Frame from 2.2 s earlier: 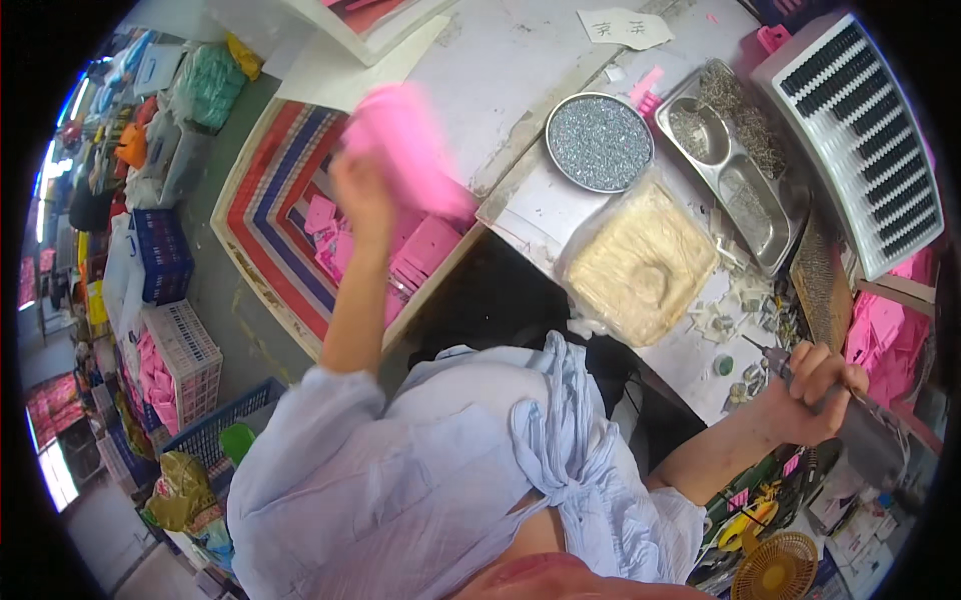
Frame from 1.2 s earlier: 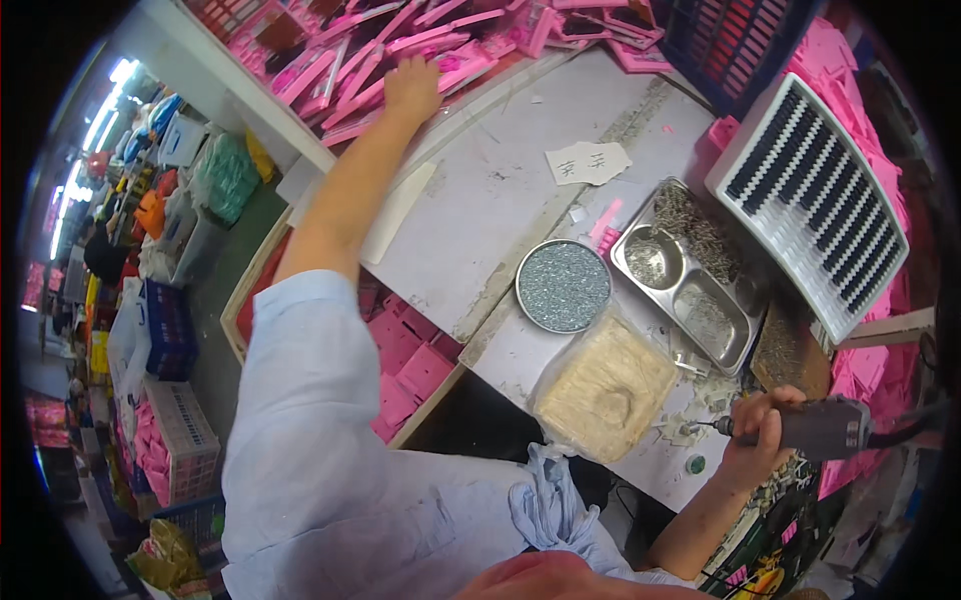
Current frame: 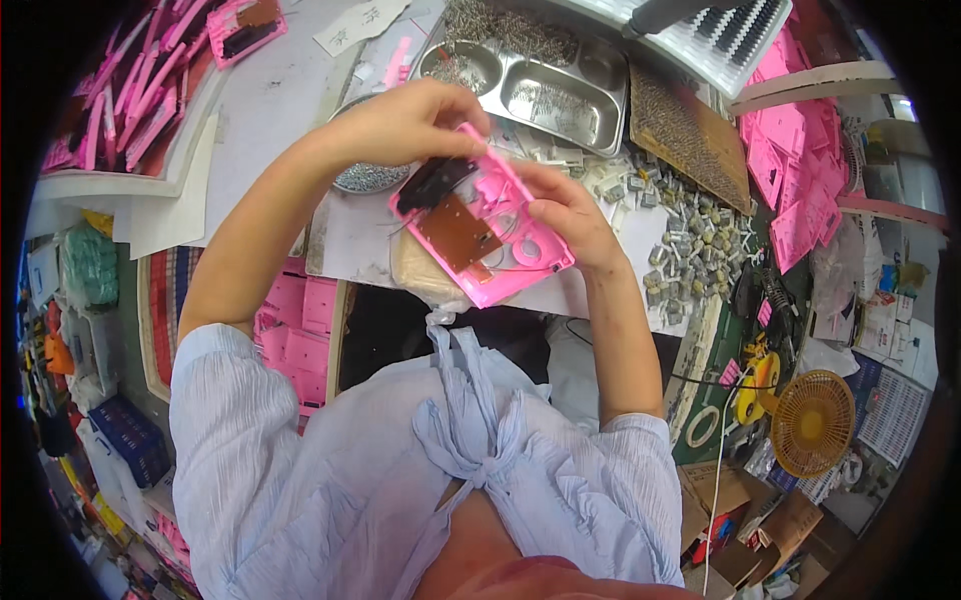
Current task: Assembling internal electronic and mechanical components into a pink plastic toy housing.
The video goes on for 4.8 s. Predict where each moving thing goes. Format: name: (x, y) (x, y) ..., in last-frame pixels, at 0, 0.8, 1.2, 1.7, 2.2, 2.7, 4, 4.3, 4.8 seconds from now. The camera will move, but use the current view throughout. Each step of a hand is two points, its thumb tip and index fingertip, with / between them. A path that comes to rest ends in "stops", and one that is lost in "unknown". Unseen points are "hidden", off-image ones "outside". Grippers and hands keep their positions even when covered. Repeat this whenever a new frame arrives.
left hand: (478, 141)/(479, 128) (480, 254)/(486, 205) (482, 252)/(487, 203) (468, 351)/(486, 335) (434, 287)/(439, 280) (412, 332)/(407, 324) (405, 292)/(405, 276) stops
right hand: (527, 206)/(500, 171) (535, 179)/(550, 191) (551, 151)/(559, 160) (487, 321)/(490, 290) (472, 286)/(483, 272) (414, 288)/(420, 265) (438, 301)/(443, 276) (697, 67)/(697, 63) outside

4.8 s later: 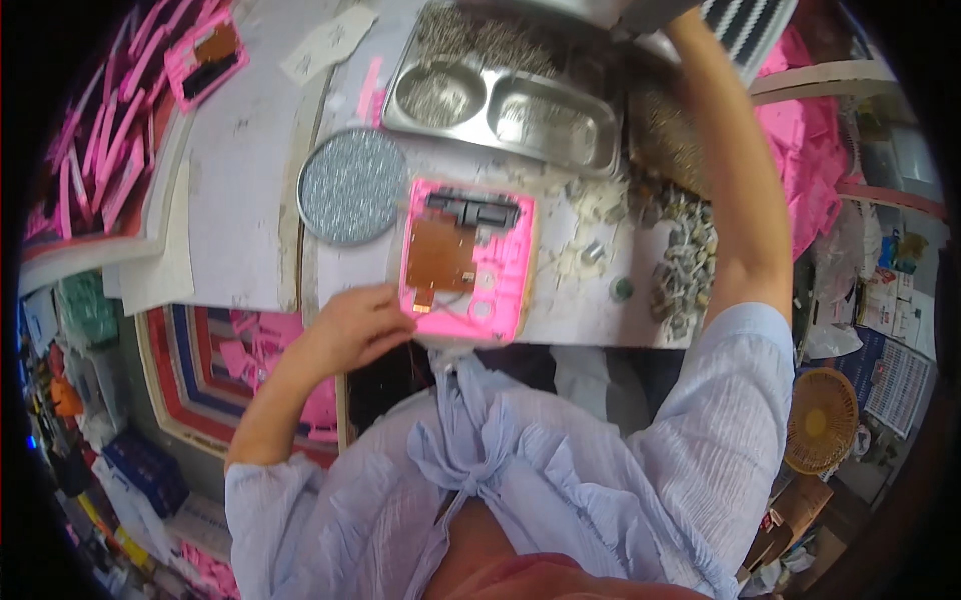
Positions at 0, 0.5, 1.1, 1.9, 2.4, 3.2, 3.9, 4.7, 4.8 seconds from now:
white plastic lever: hidden hidden hidden (599, 239) (639, 312) (503, 349) (583, 332) (526, 294) (517, 289)
left hand: (406, 337)/(408, 325) (402, 337)/(406, 324) (400, 337)/(403, 325) (402, 331)/(405, 308) (553, 149)/(544, 144) (450, 328)/(449, 314) (502, 262)/(500, 249) (467, 261)/(457, 256) (466, 262)/(456, 259)
right hand: outside (497, 314)/(501, 302) (488, 323)/(487, 310) (598, 244)/(606, 237) (623, 302)/(628, 295) (512, 372)/(512, 344) (575, 347)/(583, 317) (533, 309)/(538, 283) (527, 304)/(530, 281)

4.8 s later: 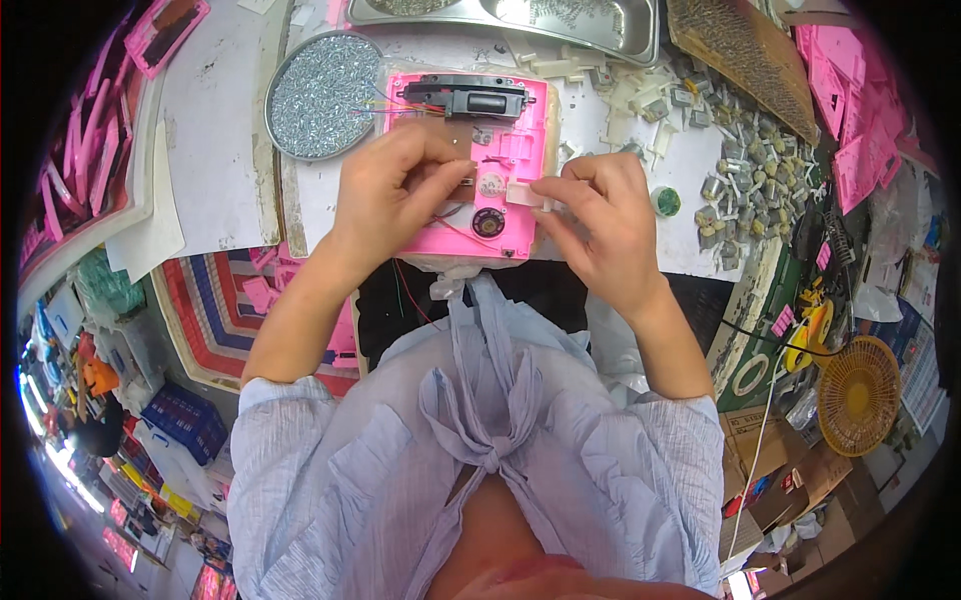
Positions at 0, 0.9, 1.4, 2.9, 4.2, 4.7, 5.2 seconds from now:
white plastic lever: (526, 195) (511, 188) stops
small silver motor: hidden hidden hidden (697, 138) (677, 249) (674, 248) (688, 251)
left hand: (464, 165)/(451, 162) (475, 166)/(462, 163) (478, 163)/(462, 161) (472, 188)/(471, 179) (712, 39)/(712, 30) (695, 45)/(694, 35) (685, 27)/(672, 15)
right hand: (546, 215)/(547, 186) (534, 200)/(534, 177) (528, 209)/(521, 184) (689, 155)/(700, 134) (652, 262)/(682, 223) (652, 259)/(678, 222) (663, 263)/(692, 228)

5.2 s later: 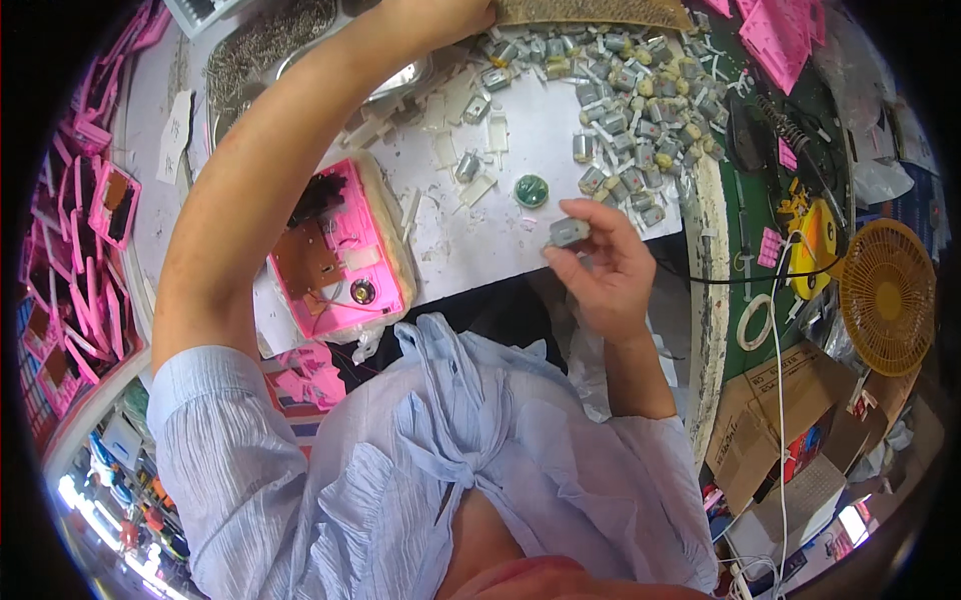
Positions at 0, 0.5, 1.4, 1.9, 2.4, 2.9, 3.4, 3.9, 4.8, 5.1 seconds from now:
small silver motor: (569, 231) (590, 200) (565, 202) (567, 209) (575, 197) (567, 185) (561, 178) (430, 276) (404, 303) (401, 296)
left hand: (480, 6)/(466, 3) outside (425, 25)/(418, 24) (431, 15)/(407, 19) (435, 22)/(411, 23) (420, 7)/(411, 7) (406, 211)/(419, 195) (401, 306)/(388, 264) (388, 319)/(371, 301) (383, 311)/(365, 302)
right hand: (547, 256)/(562, 205) (570, 221)/(584, 176) (558, 222)/(560, 178) (560, 229)/(562, 184) (567, 217)/(570, 173) (565, 207)/(560, 170) (559, 195)/(547, 157) (426, 300)/(406, 251) (416, 317)/(386, 304) (406, 315)/(384, 282)

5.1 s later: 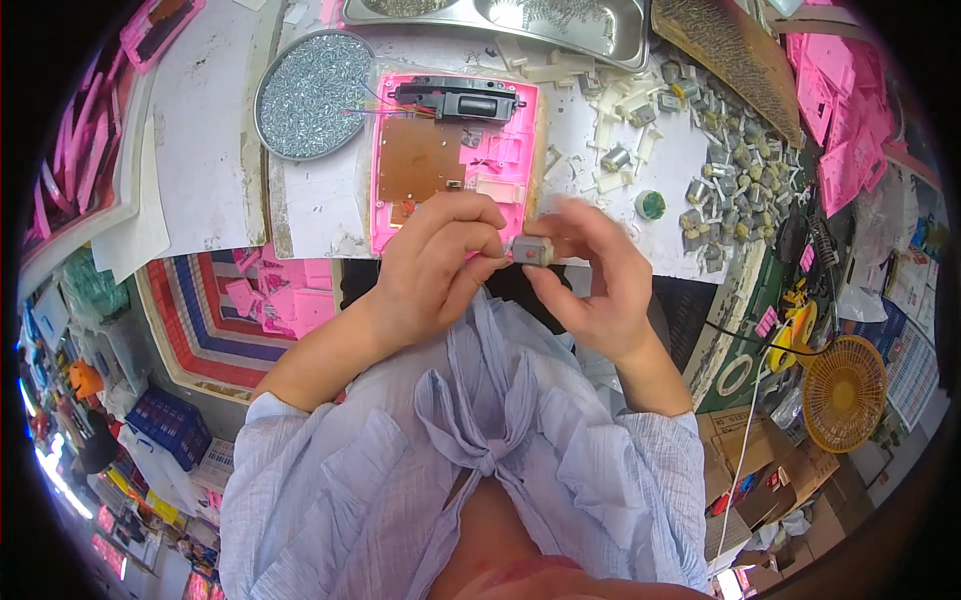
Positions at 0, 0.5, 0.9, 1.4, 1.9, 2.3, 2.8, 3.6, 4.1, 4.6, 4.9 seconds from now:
small silver motor: (530, 250) (543, 237) (567, 226) (513, 163) (509, 150) (502, 150) (505, 149) stops
black soldering iron: (824, 247) (824, 247) (824, 247) (824, 247) (824, 247) (824, 247) (824, 247) (824, 247) (830, 284) (660, 171) (571, 124)
left hand: (494, 257)/(496, 241) (473, 170)/(459, 143) (491, 186)/(484, 155) (452, 208)/(455, 195) (403, 133)/(391, 106) (411, 159)/(405, 148) (388, 156)/(387, 119) (484, 137)/(488, 130) (480, 147)/(488, 130) (478, 149)/(479, 142) (486, 147)/(484, 140)
right hand: (524, 271)/(537, 231) (546, 252)/(555, 225) (567, 243)/(577, 212) (528, 180)/(529, 147) (521, 166)/(522, 142) (518, 155)/(518, 129) (466, 141)/(455, 127) (762, 258)/(778, 243) (843, 317)/(839, 306) (634, 218)/(666, 173) (512, 147)/(545, 83)

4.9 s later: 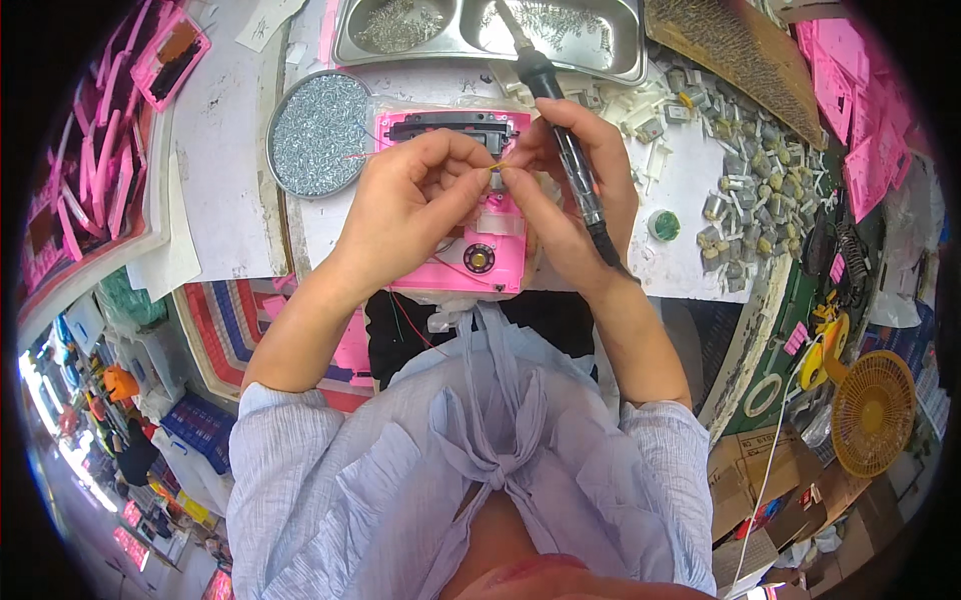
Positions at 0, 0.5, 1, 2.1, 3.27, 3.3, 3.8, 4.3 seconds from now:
black soldering iron: (568, 150) (621, 270) (606, 265) (623, 260) (615, 256) (615, 256) (628, 250) (596, 224)
left hand: (484, 179)/(483, 172) (492, 195)/(491, 179) (486, 196)/(489, 181) (489, 192)/(488, 179) (497, 188)/(491, 177) (497, 188)/(491, 176) (433, 167)/(421, 103) (415, 157)/(409, 148)
right hand: (508, 178)/(534, 110) (619, 285)/(632, 265) (603, 286)/(616, 268) (618, 284)/(633, 263) (610, 284)/(624, 261) (611, 280)/(626, 260) (629, 274)/(647, 252) (608, 251)/(626, 218)

